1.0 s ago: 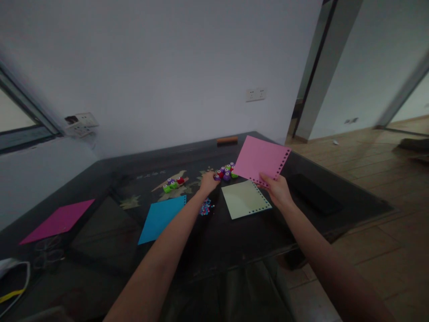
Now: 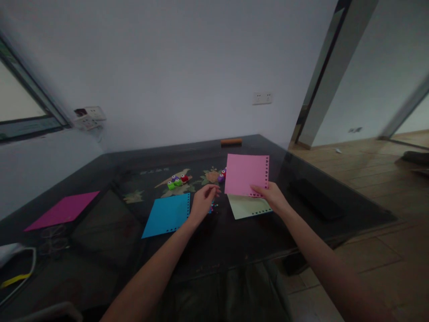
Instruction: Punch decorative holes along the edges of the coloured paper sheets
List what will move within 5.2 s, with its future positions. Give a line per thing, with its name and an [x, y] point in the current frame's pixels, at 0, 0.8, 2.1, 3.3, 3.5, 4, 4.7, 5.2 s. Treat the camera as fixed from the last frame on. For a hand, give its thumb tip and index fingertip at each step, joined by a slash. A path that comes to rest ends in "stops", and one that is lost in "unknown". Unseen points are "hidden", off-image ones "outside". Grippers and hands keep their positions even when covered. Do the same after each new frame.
light pink paper sheet: [247, 175] [240, 185] [250, 196] stops
left hand: [216, 190]/[220, 190] [225, 198]/[225, 199] [232, 211]/[232, 202] [235, 212]/[234, 202] [235, 212]/[234, 202] [235, 212]/[234, 201] [241, 221]/[243, 209] [240, 219]/[244, 210]
right hand: [250, 187]/[250, 185] [256, 186]/[257, 182] [260, 192]/[261, 187] stops

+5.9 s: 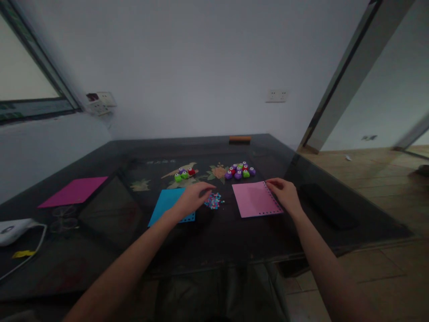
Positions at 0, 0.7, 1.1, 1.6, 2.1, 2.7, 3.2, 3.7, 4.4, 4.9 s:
blue paper sheet: [173, 205] [173, 205] [173, 205] [173, 205] [175, 203] [176, 201] [181, 187] [184, 181] [184, 181] [179, 177]
left hand: [210, 191]/[215, 189] [173, 195]/[173, 188] [176, 201]/[175, 187] [176, 201]/[175, 186] [176, 200]/[175, 186] [176, 199]/[174, 185] [169, 182]/[169, 177] [182, 196]/[182, 200] [184, 200]/[181, 204] [180, 196]/[178, 202]
right hand: [268, 184]/[266, 183] [191, 192]/[193, 186] [187, 199]/[190, 186] [195, 187]/[191, 184] [193, 186]/[190, 183] [191, 191]/[192, 184] [196, 178]/[197, 179] [200, 169]/[202, 169] [200, 168]/[202, 168] [208, 160]/[203, 169]

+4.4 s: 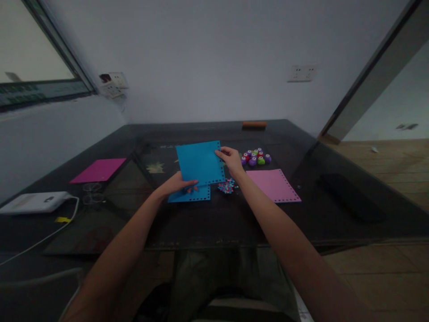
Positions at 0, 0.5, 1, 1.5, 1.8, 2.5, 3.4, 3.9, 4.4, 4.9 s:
blue paper sheet: [200, 164] [196, 159] [157, 143] [159, 144] [161, 143] [159, 143] [191, 138] [208, 148] [213, 148] [216, 149]
red craft punch: [205, 157] [205, 157] [205, 157] [205, 157] [203, 156] [206, 158] [227, 170] [232, 173] stops
left hand: [199, 183]/[195, 187] [195, 179]/[192, 184] [174, 158]/[174, 161] [175, 159]/[176, 162] [176, 159]/[177, 163] [176, 159]/[177, 164] [203, 160]/[203, 165] [219, 169]/[218, 173] [222, 170]/[220, 173] [224, 172]/[222, 170]
right hand: [215, 152]/[216, 152] [223, 143]/[217, 153] [210, 155]/[209, 163] [207, 159]/[206, 156] [204, 159]/[203, 152] [204, 163]/[207, 159] [227, 169]/[225, 166] [231, 173]/[230, 169] [232, 173]/[232, 169] [231, 174]/[234, 170]

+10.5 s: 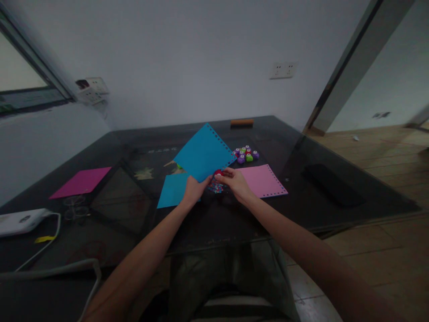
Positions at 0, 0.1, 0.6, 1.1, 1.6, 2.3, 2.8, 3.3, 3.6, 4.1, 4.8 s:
blue paper sheet: [205, 153] [205, 153] [204, 153] [205, 154] [206, 154] [205, 153] [204, 153] [198, 150] [196, 148] stops
right hand: [215, 176]/[218, 173] [215, 176]/[218, 173] [215, 176]/[218, 173] [215, 176]/[218, 173] [215, 177]/[218, 171] [216, 177]/[218, 172] [215, 177]/[217, 171] [214, 177]/[218, 170] [217, 174]/[217, 170] [227, 162]/[220, 172] [221, 168]/[219, 170]

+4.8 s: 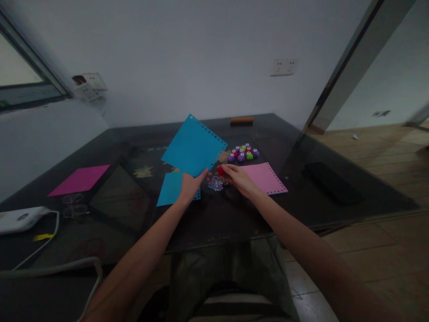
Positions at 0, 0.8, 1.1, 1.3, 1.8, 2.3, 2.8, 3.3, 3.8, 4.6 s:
blue paper sheet: [194, 147] [196, 149] [199, 150] [201, 150] [214, 155] [216, 157] [221, 158] [225, 157] [233, 159] [262, 171]
red craft punch: [221, 170] [235, 156] [272, 132] [265, 145] [262, 154] [259, 153] [260, 155] hidden hidden hidden
left hand: [208, 169]/[209, 174] [205, 169]/[206, 172] [206, 170]/[206, 178] [207, 171]/[206, 179] [213, 175]/[210, 177] [216, 177]/[212, 179] [217, 179]/[213, 180] [215, 175]/[213, 177] [213, 173]/[212, 170] [236, 185]/[241, 183]
right hand: [221, 165]/[219, 168] [231, 162]/[234, 151] [266, 137]/[269, 129] [263, 149]/[264, 144] [260, 158]/[259, 154] [260, 156]/[256, 150] [260, 148]/[258, 146] [241, 155]/[244, 154] [248, 154]/[251, 154] [274, 167]/[274, 163]

